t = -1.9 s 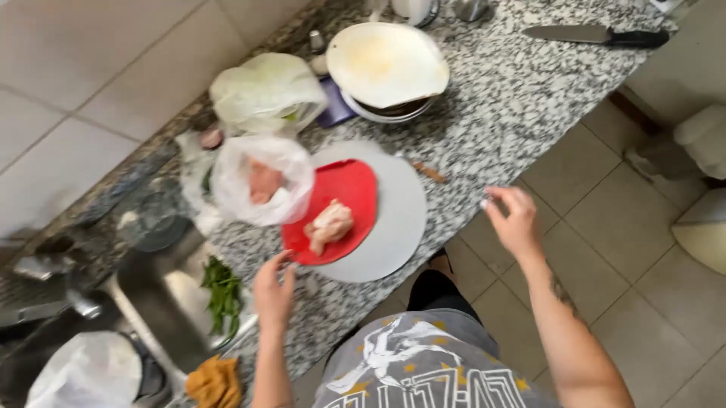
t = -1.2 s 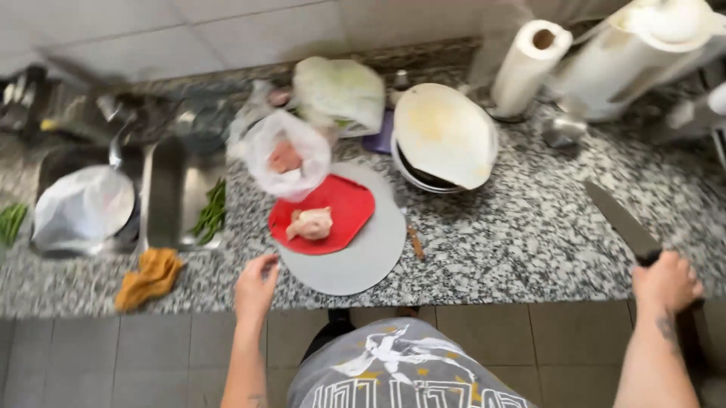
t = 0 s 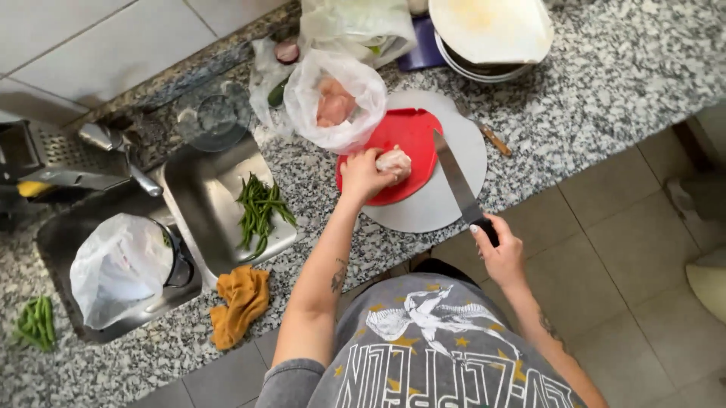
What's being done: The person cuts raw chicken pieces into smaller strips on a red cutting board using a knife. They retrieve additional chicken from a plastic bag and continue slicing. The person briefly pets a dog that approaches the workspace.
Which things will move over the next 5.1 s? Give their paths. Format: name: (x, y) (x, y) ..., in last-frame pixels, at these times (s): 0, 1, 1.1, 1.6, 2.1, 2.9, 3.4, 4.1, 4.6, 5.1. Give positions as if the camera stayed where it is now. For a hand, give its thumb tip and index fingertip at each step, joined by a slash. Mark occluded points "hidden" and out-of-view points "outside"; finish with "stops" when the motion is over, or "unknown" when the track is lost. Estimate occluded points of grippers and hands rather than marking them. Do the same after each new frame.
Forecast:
large black-handled kitchen knife: (465, 197) (448, 116) (446, 115) (485, 145) (481, 202) (469, 204) (483, 196) (468, 217) (382, 240) (392, 224)
red cutting board: (391, 156) (387, 157) (385, 158) (410, 162) stops
piece of raw chicken: (391, 165) (387, 168) (386, 170) (407, 171) (409, 170) (393, 171) (394, 171) (383, 172) (374, 174) (374, 174)
left hand: (396, 178)/(382, 154) (341, 191)/(329, 175) (342, 187)/(329, 175) (391, 180)/(378, 160) (410, 188)/(411, 157) (389, 187)/(395, 159) (388, 187)/(395, 164) (404, 175)/(402, 171) (224, 249)/(223, 242) (149, 257)/(130, 248)
right hand: (477, 229)/(483, 219) (433, 161)/(442, 157) (436, 160)/(443, 159) (461, 182)/(472, 190) (475, 217)/(470, 226) (467, 229)/(463, 208) (474, 223)/(472, 199) (496, 231)/(474, 217) (434, 230)/(416, 222) (442, 234)/(430, 216)

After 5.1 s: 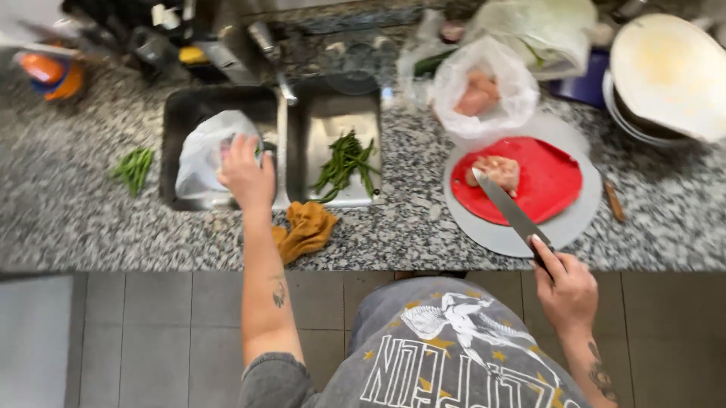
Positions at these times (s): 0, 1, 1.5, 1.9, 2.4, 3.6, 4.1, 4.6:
large black-handled kitchen knife: (522, 224) (551, 237) (556, 236) (569, 241) (578, 239) (534, 185) (533, 184) (532, 211)
piece of raw chicken: (496, 173) (524, 189) (530, 190) (522, 188) (520, 180) (516, 192) stops
left hand: (266, 153)/(255, 139) (521, 198)/(523, 183) (524, 186)/(524, 177) (507, 197)/(529, 178) (517, 177)/(513, 162) (513, 198)/(523, 179) stops
right hand: (537, 263)/(537, 240) (550, 267)/(556, 258) (552, 271)/(561, 262) (566, 275)/(575, 267) (574, 275)/(583, 268) (530, 211)/(537, 211) (527, 215)/(536, 211) (528, 239)/(532, 239)

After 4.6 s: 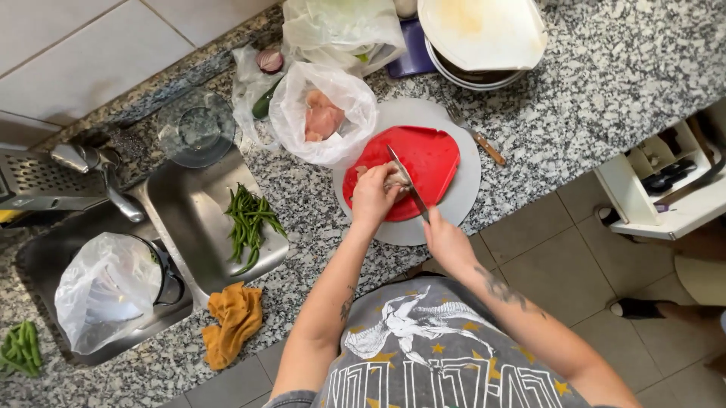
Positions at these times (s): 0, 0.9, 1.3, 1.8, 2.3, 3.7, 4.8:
large black-handled kitchen knife: (416, 197) (424, 191) (439, 184) (433, 191) (414, 202) (390, 174) (405, 201)
left hand: (398, 189)/(394, 169) (396, 193)/(390, 174) (389, 197)/(385, 180) (391, 194)/(387, 179) (392, 193)/(388, 178) (390, 194)/(385, 177) (385, 199)/(380, 182)
right hand: (424, 225)/(430, 221) (432, 217)/(438, 205) (443, 205)/(450, 197) (443, 220)/(448, 211) (428, 227)/(431, 217) (397, 201)/(406, 193) (418, 230)/(425, 220)

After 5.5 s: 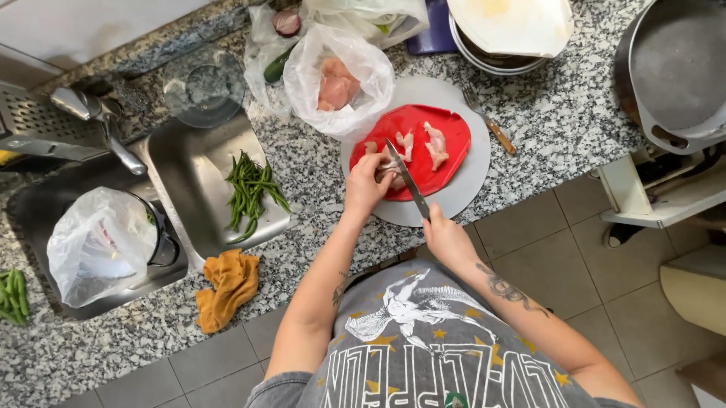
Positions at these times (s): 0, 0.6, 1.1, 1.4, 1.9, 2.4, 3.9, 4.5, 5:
large black-handled kitchen knife: (415, 193) (395, 162) (401, 174) (425, 174) (422, 181) (413, 178) (400, 155) (418, 175) (415, 183)
right hand: (426, 224)/(431, 214) (399, 188)/(409, 180) (409, 206)/(417, 198) (434, 203)/(442, 195) (432, 211)/(440, 203) (420, 207)/(427, 201) (406, 179)/(414, 168) (429, 208)/(437, 195) (424, 210)/(432, 204)

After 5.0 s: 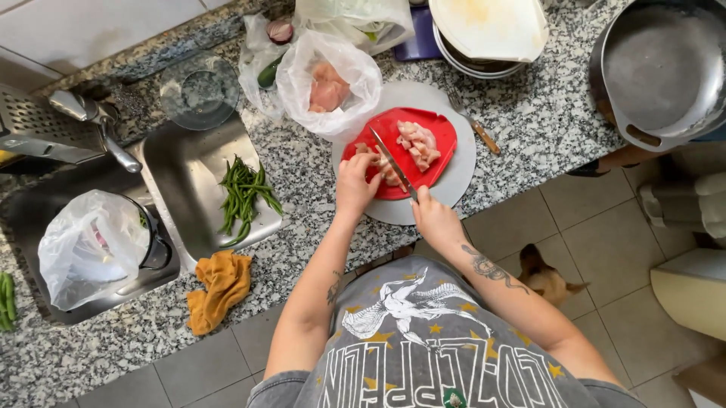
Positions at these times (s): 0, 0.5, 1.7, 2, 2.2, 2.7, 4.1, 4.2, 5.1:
large black-handled kitchen knife: (404, 179) (394, 174) (400, 183) (393, 168) (414, 163) (411, 175) (420, 182) stops
piece of raw chicken: (387, 170) (382, 170) (385, 166) (384, 163) (381, 166) (377, 163) (391, 154) stops
left hand: (379, 176)/(378, 157) (383, 177)/(381, 160) (386, 170)/(382, 160) (384, 171)/(381, 158) (383, 168)/(379, 161) (366, 156)/(366, 140) (387, 156)/(381, 153) stops
right hand: (413, 205)/(421, 199) (401, 202)/(409, 195) (411, 215)/(419, 205) (404, 202)/(411, 193) (422, 195)/(432, 186) (420, 203)/(428, 190) (433, 212)/(440, 208) stops

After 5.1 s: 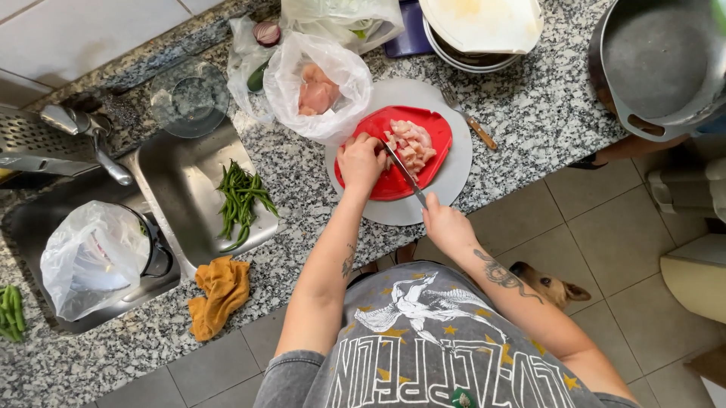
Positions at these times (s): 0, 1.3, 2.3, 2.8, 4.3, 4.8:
large black-handled kitchen knife: (414, 186) (413, 182) (408, 191) (429, 194) (409, 214) (424, 188)
piece of raw chicken: (386, 156) (387, 156) (373, 163) (373, 163) (361, 162) (363, 158)
left hand: (382, 154)/(379, 149) (380, 150)/(376, 146) (92, 283)/(92, 287) (110, 278)/(91, 265) (357, 166)/(341, 158) (374, 163)/(359, 151)
right hand: (423, 214)/(432, 210) (425, 214)/(431, 209) (415, 215)/(425, 208) (437, 224)/(446, 223) (424, 239)/(429, 232) (435, 219)/(443, 211)

